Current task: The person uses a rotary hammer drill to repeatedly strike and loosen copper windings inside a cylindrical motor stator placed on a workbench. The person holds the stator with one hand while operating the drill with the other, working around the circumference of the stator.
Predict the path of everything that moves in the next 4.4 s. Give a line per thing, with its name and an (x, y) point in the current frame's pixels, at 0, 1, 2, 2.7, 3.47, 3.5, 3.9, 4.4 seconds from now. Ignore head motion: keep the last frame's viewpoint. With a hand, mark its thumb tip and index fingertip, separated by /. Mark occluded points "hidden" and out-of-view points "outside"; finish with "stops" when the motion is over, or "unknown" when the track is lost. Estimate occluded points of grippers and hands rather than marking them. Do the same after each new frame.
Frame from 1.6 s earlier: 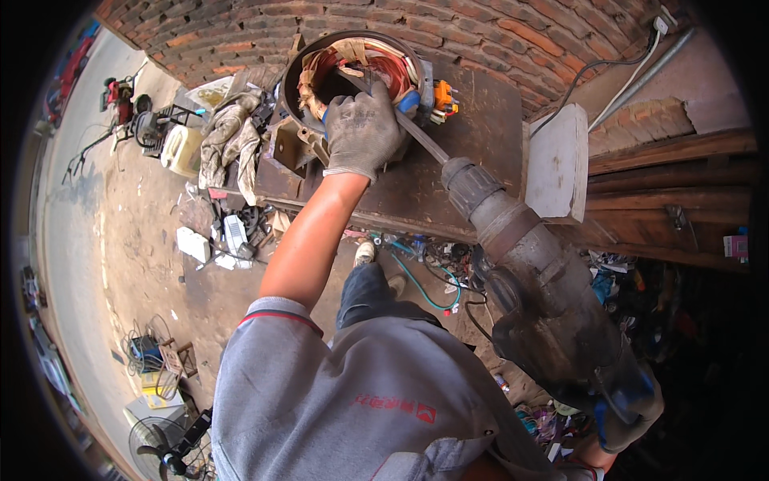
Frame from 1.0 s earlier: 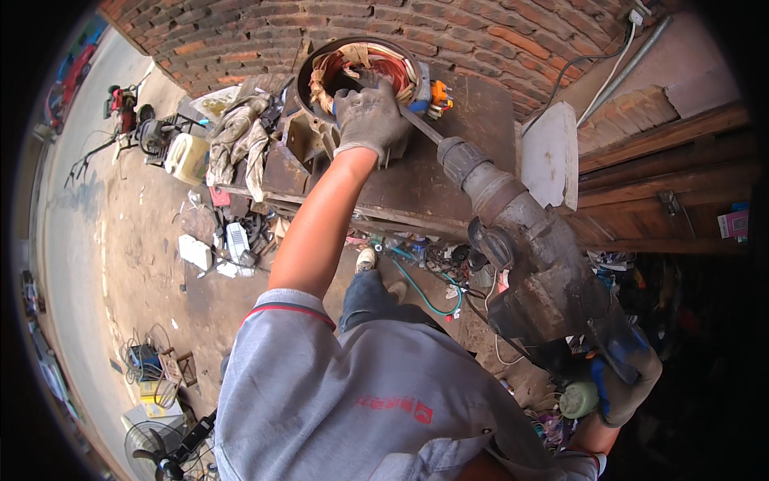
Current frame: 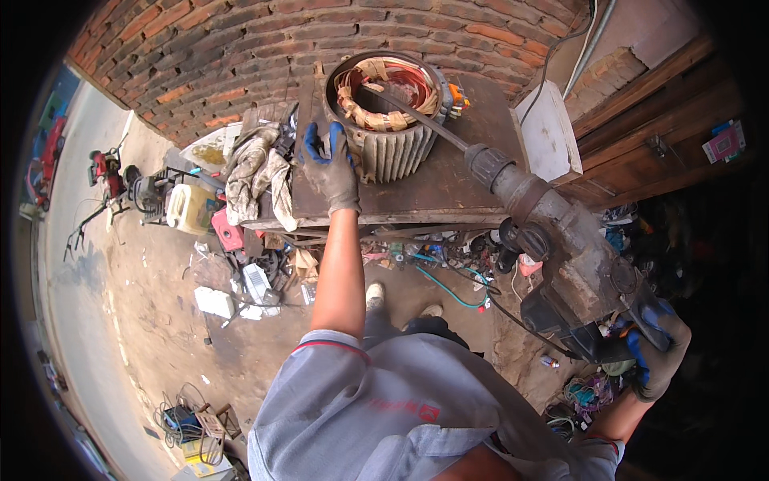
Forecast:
grey rotary hammer drill with chisel bit: (567, 244) (565, 241) (557, 244) (546, 244) (537, 240) (537, 241) (557, 246) (567, 237)
finned motor stator with copper windings: (384, 111) (384, 111) (371, 100) stops
left hand: (334, 130)/(315, 128) (315, 101)/(298, 92) (422, 105)/(394, 106) (413, 104)/(395, 100) stops
right hand: (633, 343)/(651, 321) (640, 346)/(659, 329) (647, 356)/(669, 296) (637, 367)/(655, 315) (624, 366)/(640, 332) (622, 364)/(637, 332) (637, 382)/(651, 343) (666, 345)/(674, 309)

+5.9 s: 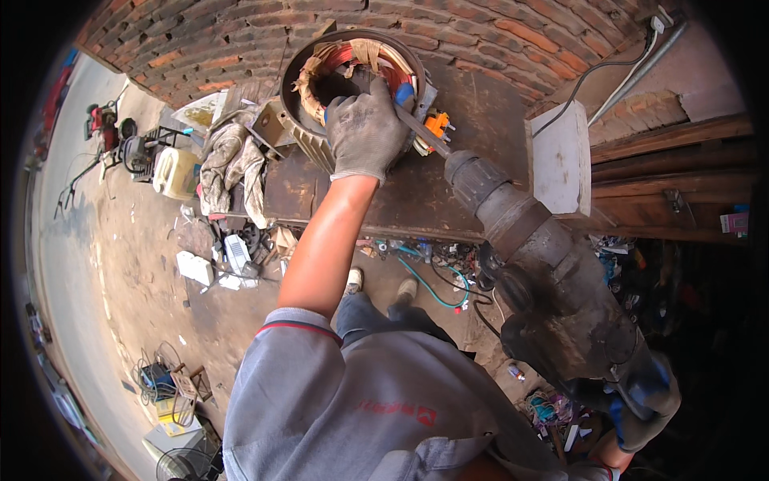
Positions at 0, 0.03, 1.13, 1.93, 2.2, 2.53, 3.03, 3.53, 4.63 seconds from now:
grey rotary hammer drill with chisel bit: (555, 267) (556, 267) (577, 297) (502, 356) (497, 343) (501, 358) (502, 382) (497, 376) (503, 351)
finned motor stator with copper windings: (353, 99) (353, 96) (354, 101) (335, 149) (335, 149) (335, 149) (342, 141) (343, 133) (338, 139)
left hand: (410, 96)/(384, 97) (412, 95)/(384, 97) (427, 131)/(379, 93) (425, 306)/(421, 234) (455, 334)/(464, 311) (454, 356)/(453, 348) (417, 167)/(388, 111) (396, 143)/(380, 128) (400, 133)/(379, 135)
right hand: (627, 398)/(642, 381) (626, 399)/(640, 383) (630, 373)/(645, 326) (525, 469)/(546, 468) (513, 469)/(557, 462) (512, 475)/(572, 445) (512, 477)/(581, 447) outside/(571, 448) (536, 469)/(574, 436)

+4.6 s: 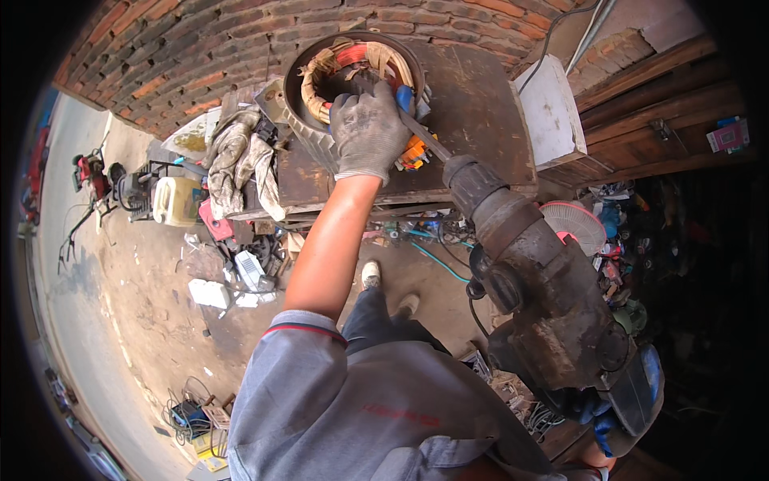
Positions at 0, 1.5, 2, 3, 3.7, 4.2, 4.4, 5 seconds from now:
grey rotary hammer drill with chisel bit: (546, 281) (562, 272) (557, 265) (545, 252) (582, 265) (581, 236) (579, 230) (588, 224)
left hand: (407, 94)/(386, 101) (405, 92)/(379, 95) (405, 93)/(380, 101) (397, 98)/(382, 84) (416, 102)/(380, 88) (406, 95)/(375, 94) (403, 91)/(376, 97) (405, 91)/(377, 88)
right hand: (613, 389)/(636, 350) (625, 395)/(657, 328) (651, 348)/(652, 326) (625, 338)/(635, 315) (665, 345)/(677, 316) (669, 316)/(677, 285) (674, 306)/(683, 273) (686, 291)/(698, 260)

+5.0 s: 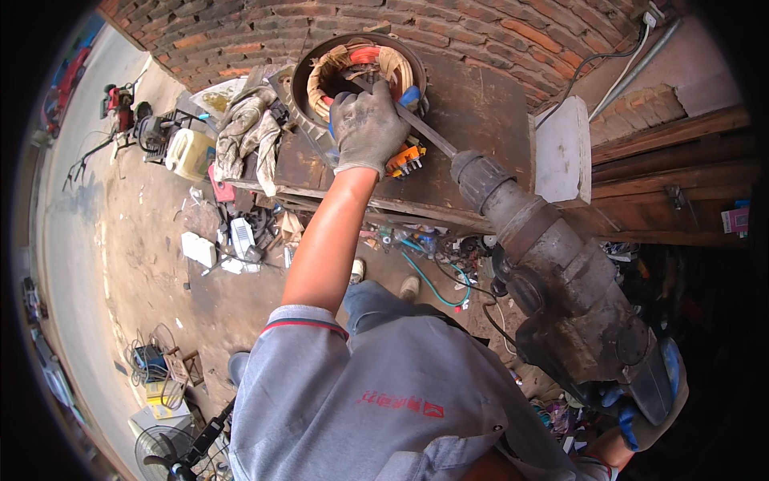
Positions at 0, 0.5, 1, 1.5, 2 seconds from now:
grey rotary hammer drill with chisel bit: (565, 274) (562, 266) (561, 258) (543, 253) (585, 256)
right hand: (653, 370)/(676, 339) (653, 360)/(654, 345) (648, 358)/(667, 326) (606, 368)/(631, 326) (659, 354)/(678, 310)

